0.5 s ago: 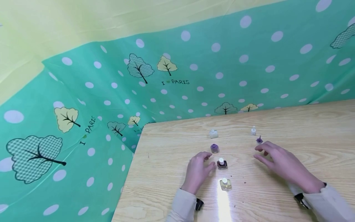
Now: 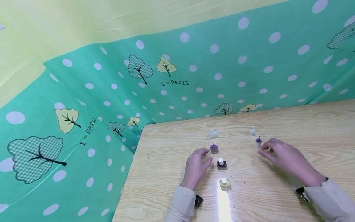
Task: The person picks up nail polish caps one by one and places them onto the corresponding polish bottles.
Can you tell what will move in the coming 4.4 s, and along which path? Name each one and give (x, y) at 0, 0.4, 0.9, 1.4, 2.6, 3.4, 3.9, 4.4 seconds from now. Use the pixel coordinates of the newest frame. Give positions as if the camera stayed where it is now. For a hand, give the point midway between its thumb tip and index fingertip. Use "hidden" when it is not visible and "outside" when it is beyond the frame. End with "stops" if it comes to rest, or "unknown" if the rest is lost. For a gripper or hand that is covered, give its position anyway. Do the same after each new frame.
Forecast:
white cap with purple brush: (258, 142) (258, 142) (259, 144) (260, 144) (260, 143) (250, 140) (241, 142) (237, 147)
left hand: (209, 156) (209, 152) (211, 150) (213, 149) (212, 153) (212, 151) (211, 150) (213, 153)
right hand: (260, 154) (261, 147) (258, 146) (257, 148) (257, 145) (250, 144) (242, 145) (239, 149)

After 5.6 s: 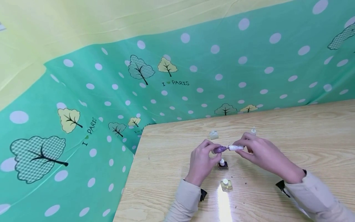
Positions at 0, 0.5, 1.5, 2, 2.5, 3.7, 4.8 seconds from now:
left hand: (220, 151) (223, 152) (226, 153) (224, 152) (225, 154) (223, 154) (222, 152)

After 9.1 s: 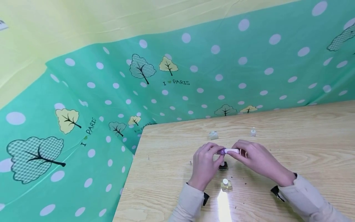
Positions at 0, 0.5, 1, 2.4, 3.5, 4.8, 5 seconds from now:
white cap with purple brush: (231, 151) (226, 145) (222, 145) (217, 145) stops
left hand: (223, 152) (220, 148) (218, 148) (217, 152) (210, 143) (209, 138) (210, 136)
right hand: (229, 155) (231, 152) (236, 151) (244, 151) (253, 134) stops

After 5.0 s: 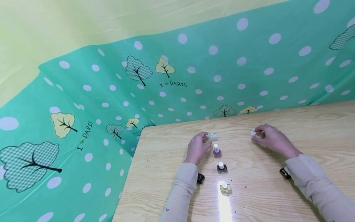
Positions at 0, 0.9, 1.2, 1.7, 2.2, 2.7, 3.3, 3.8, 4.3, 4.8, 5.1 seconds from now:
clear nail polish bottle: (212, 137) (212, 137) (211, 138) (207, 140) (207, 140) (208, 141) (212, 142) (214, 143) (216, 143) (218, 144) (220, 144)
white cap with clear brush: (253, 134) (253, 134) (253, 133) (250, 131) (246, 134) (239, 135) (233, 139) (232, 139) (232, 140) (231, 141) (229, 142)
left hand: (209, 138) (210, 138) (209, 139) (206, 141) (206, 141) (208, 142) (213, 143) (216, 143) (217, 143) (219, 144) (222, 144)
right hand: (253, 136) (252, 138) (252, 138) (250, 134) (246, 136) (238, 137) (233, 141) (232, 141) (231, 142) (229, 144) (228, 144)

